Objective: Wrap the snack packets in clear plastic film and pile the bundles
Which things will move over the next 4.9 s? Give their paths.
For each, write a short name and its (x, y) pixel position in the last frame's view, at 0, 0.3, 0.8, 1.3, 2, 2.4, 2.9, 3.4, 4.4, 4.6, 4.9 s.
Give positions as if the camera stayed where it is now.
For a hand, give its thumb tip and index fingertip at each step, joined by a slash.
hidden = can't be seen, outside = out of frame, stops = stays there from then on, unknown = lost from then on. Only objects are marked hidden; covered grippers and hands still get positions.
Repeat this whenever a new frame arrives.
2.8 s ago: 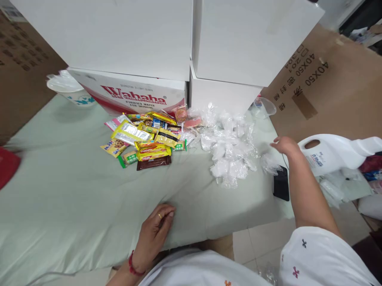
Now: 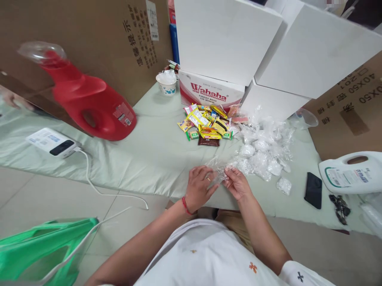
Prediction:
clear plastic film sheet: (220, 174) (217, 167) (212, 167) (209, 181) (205, 184) (211, 178) (211, 178) (211, 178) (211, 178) (198, 182) (201, 184)
yellow and white snack packet: hidden hidden hidden hidden hidden hidden (221, 129) (222, 135) (200, 176) (205, 178) (205, 178)
left hand: (218, 184)/(215, 177) (205, 167)/(203, 170) (186, 162)/(181, 164) (174, 166)/(169, 170) (157, 171)/(155, 163) (199, 174)/(203, 166) (189, 172)/(193, 166) (194, 175)/(195, 167) (181, 211)/(185, 198) (169, 207)/(179, 201) (164, 199)/(173, 195)

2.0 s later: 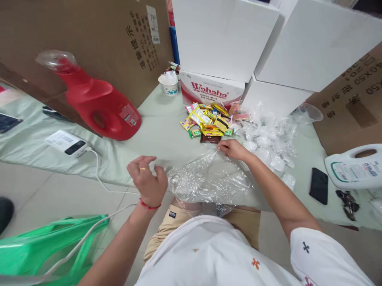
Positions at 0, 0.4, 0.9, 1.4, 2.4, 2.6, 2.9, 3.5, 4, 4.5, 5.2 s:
clear plastic film sheet: (208, 179) (213, 174) (213, 174) (213, 174) (213, 174) (200, 177) (204, 180) (208, 177) (208, 170) (202, 173) (199, 172)
yellow and white snack packet: hidden hidden (223, 127) (223, 133) (203, 172) (208, 174) (208, 174) (208, 174) (212, 175) (213, 179) (205, 174)
left hand: (161, 167)/(159, 159) (202, 171)/(206, 163) (192, 169)/(196, 163) (197, 171)/(198, 164) (185, 205)/(188, 193) (174, 202)/(183, 196) (169, 194)/(178, 191) (184, 165)/(183, 168) (200, 176)/(207, 171) (208, 178)/(213, 175) (185, 158)/(177, 155)
right hand: (218, 149)/(217, 152) (213, 136)/(211, 129) (224, 122)/(222, 119) (222, 134)/(224, 128) (203, 190)/(202, 167) (220, 209)/(210, 200) (229, 203)/(219, 202) (232, 184)/(230, 189) (225, 160)/(225, 156) (212, 166)/(210, 168) (208, 188)/(202, 182)

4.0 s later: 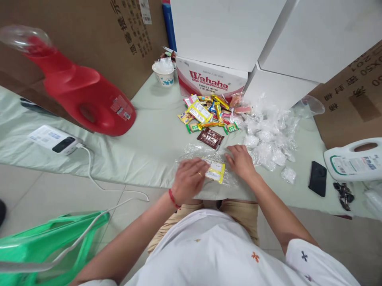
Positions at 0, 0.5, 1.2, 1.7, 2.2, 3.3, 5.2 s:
clear plastic film sheet: (210, 167) (204, 169) (201, 169) (211, 178) (212, 179) (204, 172) hidden
yellow and white snack packet: (214, 171) (215, 174) (206, 170) (207, 174) (209, 174) (202, 171) hidden
left hand: (203, 173)/(210, 167) (210, 174)/(215, 171) (185, 154)/(177, 151) (209, 172)/(214, 169) (209, 174)/(213, 170) (205, 168)/(200, 165) (220, 174)/(224, 171)
right hand: (227, 155)/(227, 151) (214, 162)/(213, 164) (211, 184)/(204, 178) (217, 187)/(210, 182) (220, 194)/(213, 196) (210, 166)/(208, 161) (292, 125)/(295, 125)

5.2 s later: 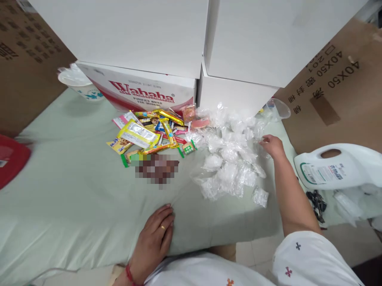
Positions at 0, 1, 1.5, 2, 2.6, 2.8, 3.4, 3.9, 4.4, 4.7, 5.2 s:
clear plastic film sheet: hidden (230, 249) (154, 282) (147, 240) (146, 251) (149, 237) (159, 242) (147, 250) stops
dark brown snack packet: (158, 168) (158, 168) (158, 168) (158, 168) (158, 168) (158, 168) (158, 168) (158, 168) (156, 172) (165, 157) (152, 227)
left hand: (169, 230)/(176, 223) (141, 285)/(139, 256) outside/(121, 270) (113, 230)/(103, 241) (107, 224)/(99, 231) (112, 210)/(108, 208) (123, 282)/(139, 254) (137, 226)/(144, 205) (127, 252)/(136, 227) (122, 244)/(132, 221) (105, 253)/(107, 230)
right hand: (261, 137)/(265, 135) (255, 250)/(256, 256) (214, 285)/(217, 268) (184, 190)/(195, 188) (184, 198)/(192, 194) (192, 186)/(193, 184) (197, 240)/(204, 214) (211, 179)/(211, 170) (147, 182)/(163, 167) (158, 174)/(162, 161) (151, 240)/(149, 212)

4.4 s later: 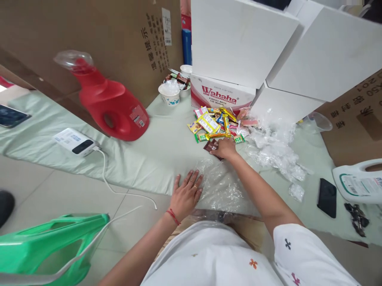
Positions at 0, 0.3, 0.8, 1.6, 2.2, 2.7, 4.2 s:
clear plastic film sheet: (222, 184) (222, 184) (222, 184) (218, 175) (219, 169) (214, 176) (225, 176)
dark brown snack packet: (214, 148) (229, 135) (217, 177) (218, 178) (221, 177) (216, 176) (223, 175)
left hand: (201, 188)/(204, 176) (199, 181)/(203, 171) (194, 181)/(194, 169) (197, 172)/(196, 176) (213, 180)/(219, 175) (195, 174)/(200, 172) (214, 186)/(225, 180)
right hand: (209, 152)/(218, 145) (227, 144)/(227, 137) (218, 183)/(217, 167) (239, 189)/(236, 184) (222, 157)/(223, 150) (219, 187)/(209, 180) (223, 171)/(221, 170)

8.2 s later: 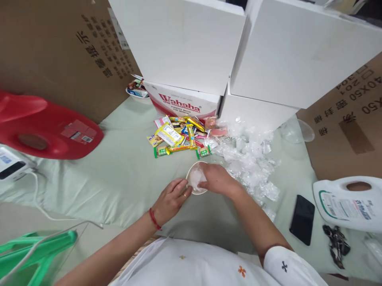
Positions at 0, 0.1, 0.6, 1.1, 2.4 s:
white paper cup with blue print: (198, 178) (202, 180) (203, 171) (215, 202) (316, 140)
crumpled wad of plastic film: (198, 177) (200, 180) (252, 132) (252, 141) hidden
left hand: (184, 192)/(194, 189) (190, 193)/(198, 191) (189, 185)/(195, 184) (199, 209)/(204, 215) (201, 195)/(209, 189)
right hand: (200, 184)/(199, 169) (202, 186)/(202, 175) (247, 138)/(255, 134) (202, 163)/(194, 162) (320, 149)/(321, 148)

